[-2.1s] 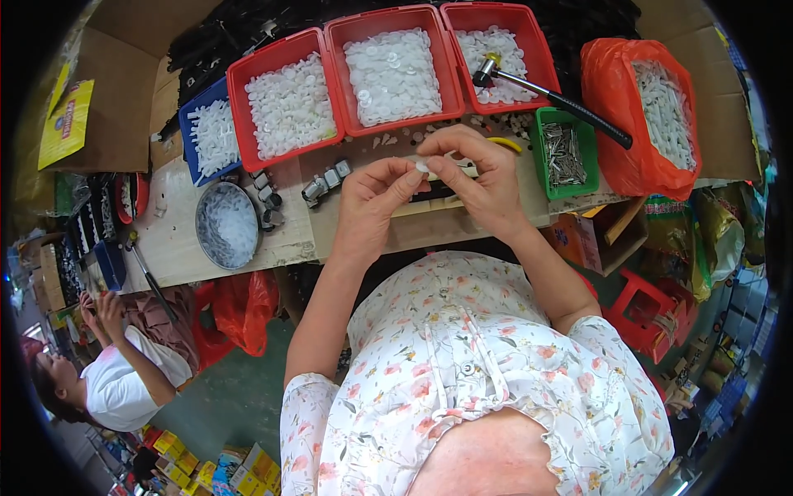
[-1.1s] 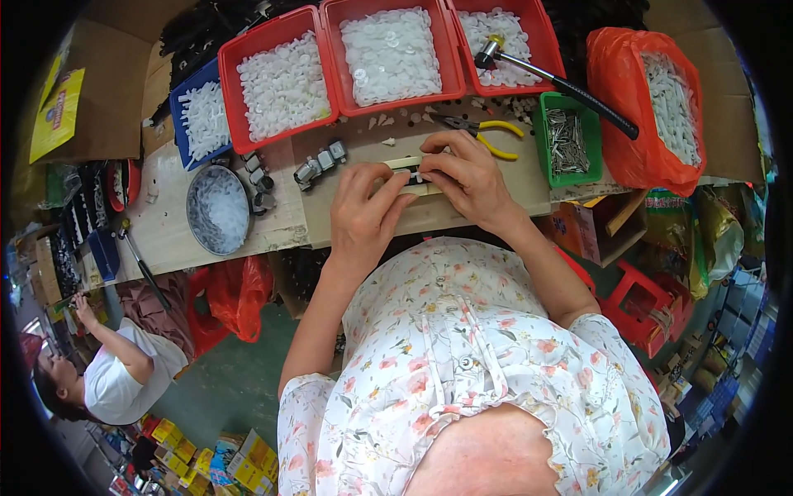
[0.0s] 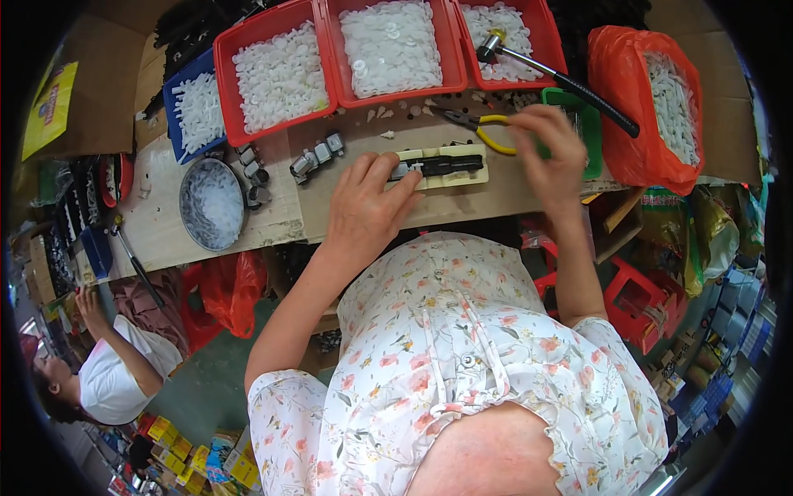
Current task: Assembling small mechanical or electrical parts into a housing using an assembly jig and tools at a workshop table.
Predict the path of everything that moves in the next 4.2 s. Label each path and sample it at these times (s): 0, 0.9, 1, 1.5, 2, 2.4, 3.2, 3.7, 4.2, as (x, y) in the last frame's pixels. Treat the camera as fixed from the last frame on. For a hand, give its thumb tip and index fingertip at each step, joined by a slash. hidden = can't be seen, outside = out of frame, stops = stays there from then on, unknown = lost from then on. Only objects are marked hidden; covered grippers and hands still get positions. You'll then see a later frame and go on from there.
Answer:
small white plastic gear: hidden hidden hidden (466, 117) (468, 130) (453, 134) (419, 168) stops
left hand: (412, 197)/(412, 176) (411, 53)/(411, 49) (414, 54)/(412, 48) (456, 115)/(460, 112) (455, 125)/(459, 123) (442, 138)/(450, 132) (394, 175)/(390, 168) (396, 177)/(392, 169) (402, 182)/(399, 174)
right hand: (514, 136)/(513, 123) (561, 131)/(567, 126) (564, 130)/(568, 124) (489, 132)/(488, 119) (485, 139)/(486, 127) (467, 143)/(469, 129) (437, 174)/(439, 166) (440, 172)/(438, 160) (511, 144)/(513, 127)

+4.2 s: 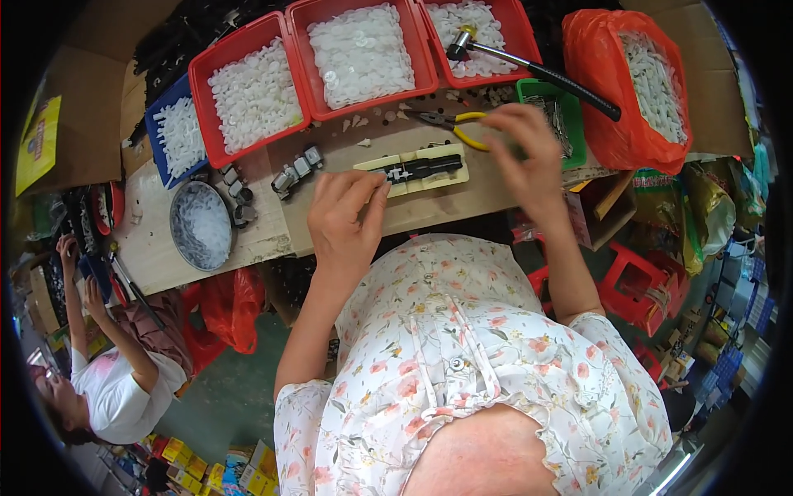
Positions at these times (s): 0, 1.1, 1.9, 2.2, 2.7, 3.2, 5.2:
small white plastic gear: hidden hidden hidden hidden hidden (495, 98) (471, 134)
left hand: (382, 189)/(378, 181) (436, 59)/(440, 58) (428, 52)/(426, 56) (435, 56)/(436, 54) (462, 51)/(462, 51) (474, 92)/(477, 84) (457, 147)/(457, 118)
right hand: (489, 140)/(489, 123) (513, 118)/(518, 118) (518, 111)/(519, 110) (523, 108)/(525, 107) (497, 110)/(500, 109) (491, 118)/(494, 115) (470, 148)/(472, 134)

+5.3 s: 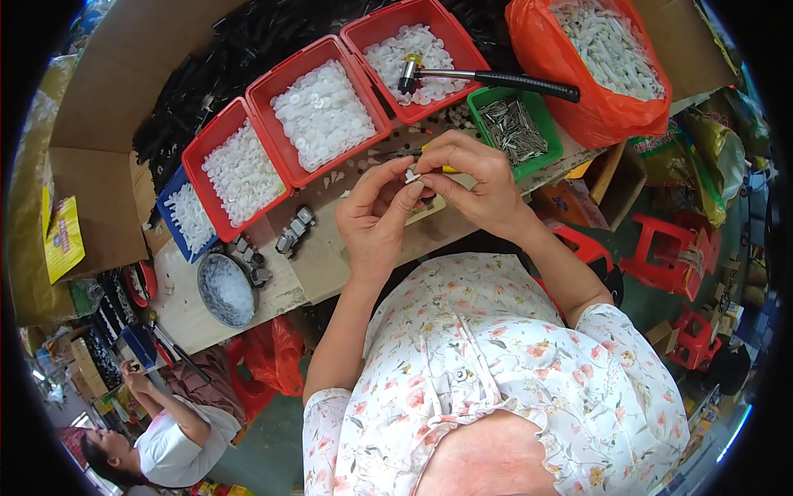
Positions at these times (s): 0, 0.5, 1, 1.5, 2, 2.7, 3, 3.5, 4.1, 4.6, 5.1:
small white plastic gear: (411, 176) (393, 207) (389, 213) (384, 215) (389, 209) (389, 209) (389, 209) hidden hidden hidden hidden
left hand: (418, 187)/(408, 158) (389, 229)/(380, 211) (395, 234)/(394, 216) (395, 236)/(394, 218) (396, 236)/(397, 218) (368, 123)/(366, 108) (303, 177)/(298, 164) (217, 234)/(209, 229) (198, 189)/(192, 181) (193, 192)/(189, 186) (177, 191)/(175, 189)
right hand: (427, 181)/(423, 169) (412, 210)/(406, 200) (413, 213)/(403, 204) (411, 219)/(394, 203) (471, 161)/(460, 146) (521, 130)/(521, 119) (609, 51)/(604, 36) (609, 29)/(605, 19) (613, 32)/(611, 18) (617, 38)/(617, 30) (618, 31)/(614, 20)

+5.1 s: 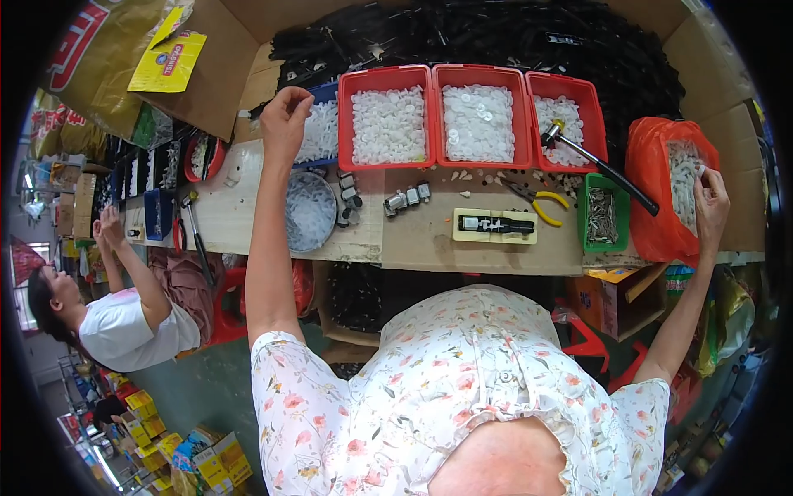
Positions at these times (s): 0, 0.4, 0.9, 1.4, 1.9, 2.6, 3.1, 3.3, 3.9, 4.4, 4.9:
thin white plastic rod: (309, 104) (317, 172) (321, 197) (386, 191) (450, 208) (482, 209) (498, 219) (503, 220) (509, 223) (509, 225) (501, 222)
white plastic sleeve: (701, 170) (687, 153) (665, 145) (487, 209) (468, 211) (500, 211) (517, 220) stops
left hand: (309, 100)/(307, 98) (308, 165)/(305, 164) (318, 196)/(314, 194) (369, 189)/(369, 183) (439, 204)/(434, 197) (474, 207)/(473, 195) (490, 228)/(488, 211) (488, 228)/(486, 210) (494, 231)/(499, 222) (496, 232)/(502, 222) (484, 233)/(489, 218)
right hand: (700, 177)/(701, 168) (684, 162)/(684, 146) (663, 156)/(664, 137) (499, 215)/(494, 201) (479, 213)/(470, 211) (507, 229)/(507, 205) (528, 234)/(527, 212) (531, 237)/(531, 215) (524, 238)/(526, 219) (528, 239)/(528, 221) (496, 54)/(486, 40)

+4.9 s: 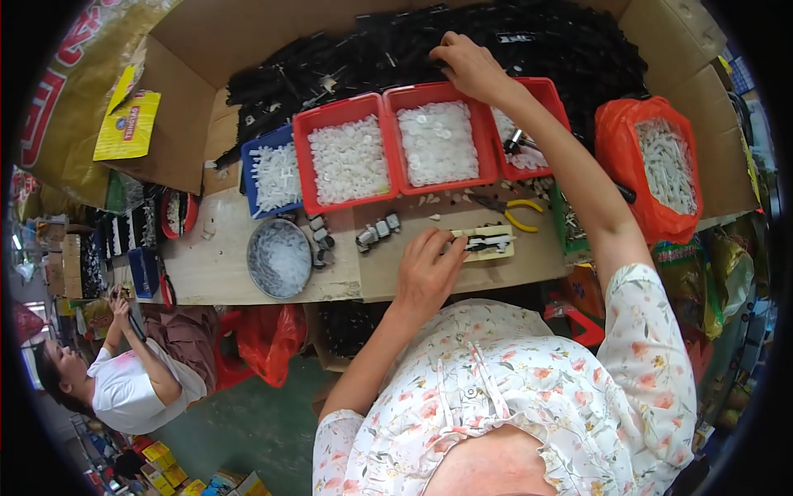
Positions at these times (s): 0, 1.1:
left hand: (461, 255)/(462, 240) (416, 253)/(414, 239)
right hand: (448, 68)/(435, 55) (471, 257)/(464, 236)

